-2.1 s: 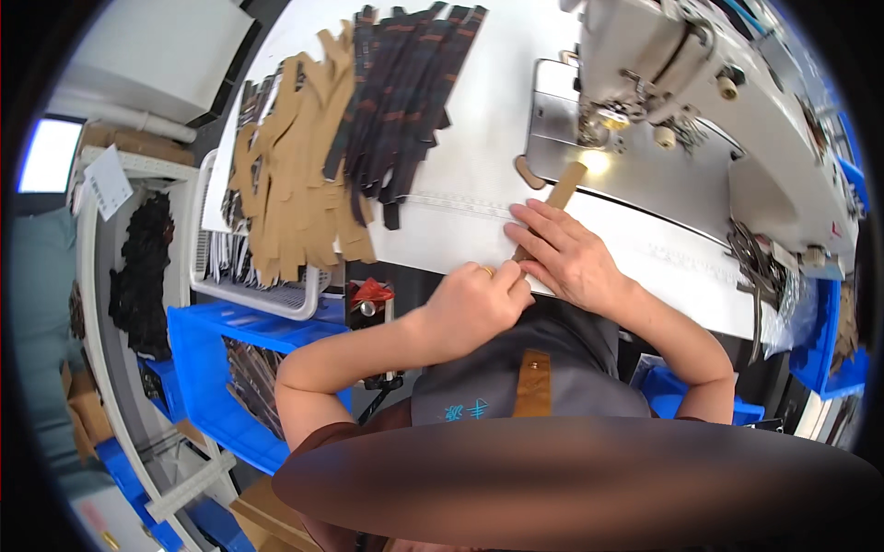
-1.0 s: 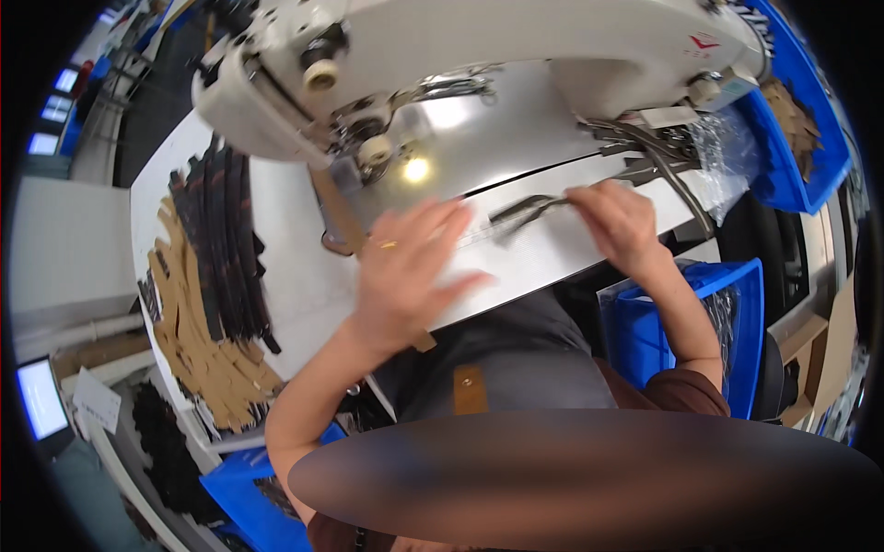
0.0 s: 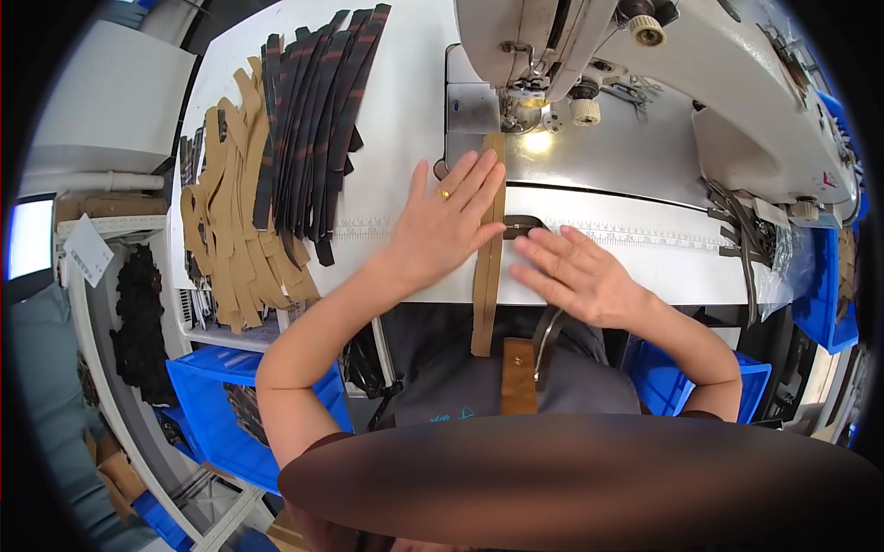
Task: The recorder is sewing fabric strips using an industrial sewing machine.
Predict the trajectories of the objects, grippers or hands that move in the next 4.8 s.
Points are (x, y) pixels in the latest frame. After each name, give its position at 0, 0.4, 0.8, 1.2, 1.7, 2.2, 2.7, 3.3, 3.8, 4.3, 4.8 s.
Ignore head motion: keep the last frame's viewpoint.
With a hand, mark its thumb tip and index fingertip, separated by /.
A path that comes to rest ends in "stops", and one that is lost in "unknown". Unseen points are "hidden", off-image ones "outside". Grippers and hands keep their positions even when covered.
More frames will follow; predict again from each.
tan fabric strip: (488, 253) (483, 252) (499, 239) (501, 228) (501, 219) (498, 213) (494, 223) (505, 215) (501, 213) (493, 233) (497, 227)
dark olive zipper: (550, 306) (558, 249) (546, 252) (559, 233) (533, 216) (527, 216) (521, 220) (536, 210) (533, 211) (523, 225) (521, 226)
plaid fabric strip: hidden hidden hidden hidden hidden hidden hidden hidden (191, 155) (445, 210) (446, 283)
left hand: (495, 226)/(501, 166) (490, 201)/(497, 161) (506, 177)/(506, 135) (501, 173)/(507, 134) (498, 166)/(499, 137) (494, 163)/(503, 137) (497, 164)/(502, 137) (372, 185)/(356, 140) (196, 163)/(189, 165) (420, 256)/(432, 229) (440, 287)/(449, 248)
right hand: (557, 286)/(517, 260) (550, 285)/(506, 264) (565, 231)/(531, 198) (582, 188)/(552, 160) (545, 166)/(532, 150) (538, 162)/(525, 148) (532, 170)/(518, 142) (537, 159)/(526, 134) (538, 161)/(525, 135) (520, 160)/(512, 135) (520, 168)/(514, 143)

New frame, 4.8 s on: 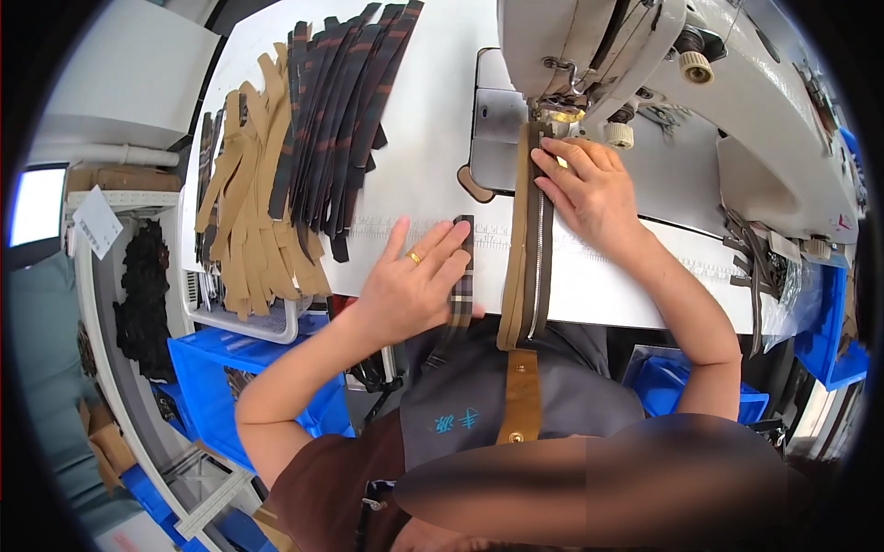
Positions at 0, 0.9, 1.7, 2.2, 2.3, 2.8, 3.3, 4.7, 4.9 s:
tan fabric strip: (518, 237) (529, 248) (522, 263) (522, 259) (521, 259) (516, 261) (515, 262) (509, 249) (508, 243)
plaid fabric strip: (460, 287) (515, 233) (512, 235) (510, 237) (508, 235) (505, 236) (503, 236) (525, 239) (524, 231)
left hand: (453, 290)/(466, 253) (503, 165)/(534, 142) (510, 155)/(531, 140) (509, 156)/(535, 142) (510, 154)/(534, 141) (508, 150)/(537, 134) (509, 150)/(536, 133) (519, 172)/(538, 142) (526, 163)/(539, 133)
right hand: (544, 179)/(541, 153) (543, 188)/(543, 157) (544, 188)/(540, 152) (543, 197)/(542, 151) (540, 196)/(542, 152) (540, 189)/(545, 148) (541, 189)/(546, 148) (557, 172)/(556, 132) (563, 163)/(558, 127)

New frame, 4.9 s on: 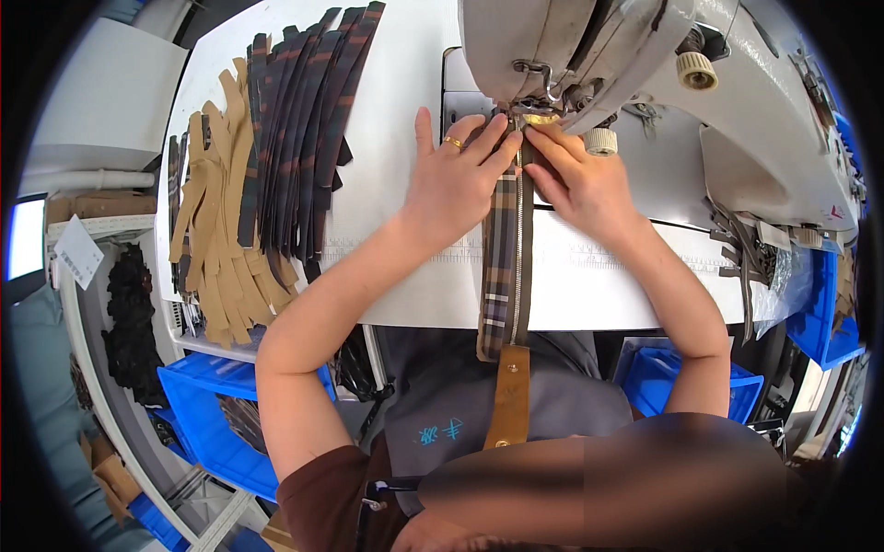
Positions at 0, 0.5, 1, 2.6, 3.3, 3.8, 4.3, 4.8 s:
tan fabric strip: (486, 255) (487, 255) (501, 248) (488, 238) (491, 239) (490, 240) (491, 224) hidden
dark olive zipper: (524, 237) (524, 239) (525, 234) (523, 238) (524, 235) (522, 233) (523, 220) (523, 184)
plaid fabric strip: (501, 241) (502, 242) (483, 221) (503, 236) (504, 237) (503, 237) (504, 222) (503, 188)
left hand: (499, 170)/(511, 137) (497, 173)/(513, 139) (481, 312)/(496, 295) (473, 314)/(504, 306) (483, 315)/(496, 310) (492, 198)/(492, 161) (488, 186)/(493, 153) (495, 182)/(498, 143)
right hand: (539, 167)/(532, 130) (544, 156)/(522, 118) (570, 283)/(563, 249) (518, 349)/(511, 342) (546, 322)/(514, 305) (536, 337)/(512, 318) (530, 331)/(514, 306) (527, 297)/(514, 264)

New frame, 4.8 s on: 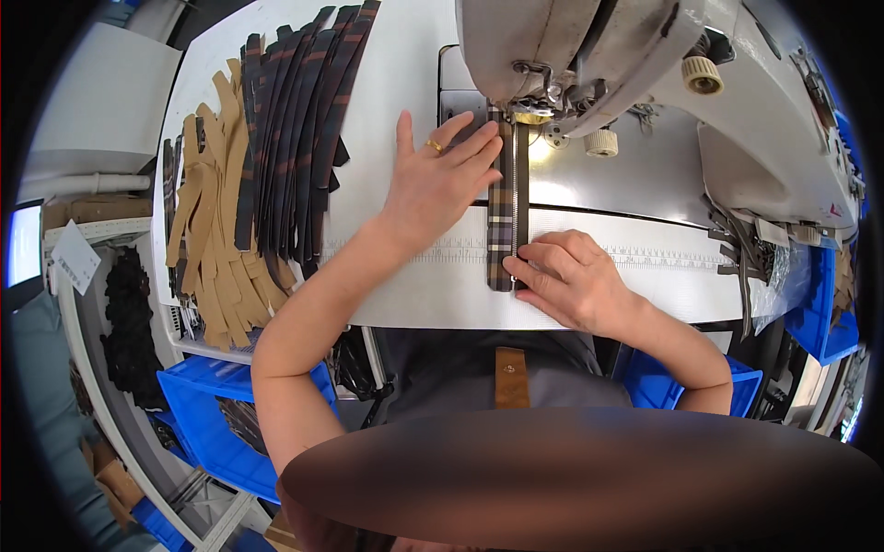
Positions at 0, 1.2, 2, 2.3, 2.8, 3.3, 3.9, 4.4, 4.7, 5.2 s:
dark olive zipper: (521, 182) (517, 137) (515, 127) (515, 108) (514, 83) (514, 65) (487, 256) (530, 250) (510, 268) (512, 269)
plaid fabric strip: (501, 186) (504, 145) (502, 120) (503, 105) (505, 86) (506, 71) (496, 273) (547, 257) (528, 274) (532, 275)
tan fabric strip: hidden hidden hidden hidden hidden hidden hidden (382, 227) (482, 282) (479, 283)
left hand: (492, 180)/(495, 141) (483, 166)/(497, 143) (488, 155)/(496, 143) (489, 151)/(496, 138) (464, 131)/(471, 118) (485, 0)/outside (360, 384)/(384, 354) (363, 254)/(375, 249) (481, 294)/(499, 295) (483, 252)/(489, 208)
right hand: (526, 295)/(513, 262) (529, 177)/(523, 151) (534, 162)/(517, 140) (536, 155)/(520, 135) (552, 156)/(539, 136) (569, 166)/(557, 146) (530, 202)/(483, 175) (573, 216)/(535, 188) (533, 244)/(492, 219) (534, 244)/(502, 216)

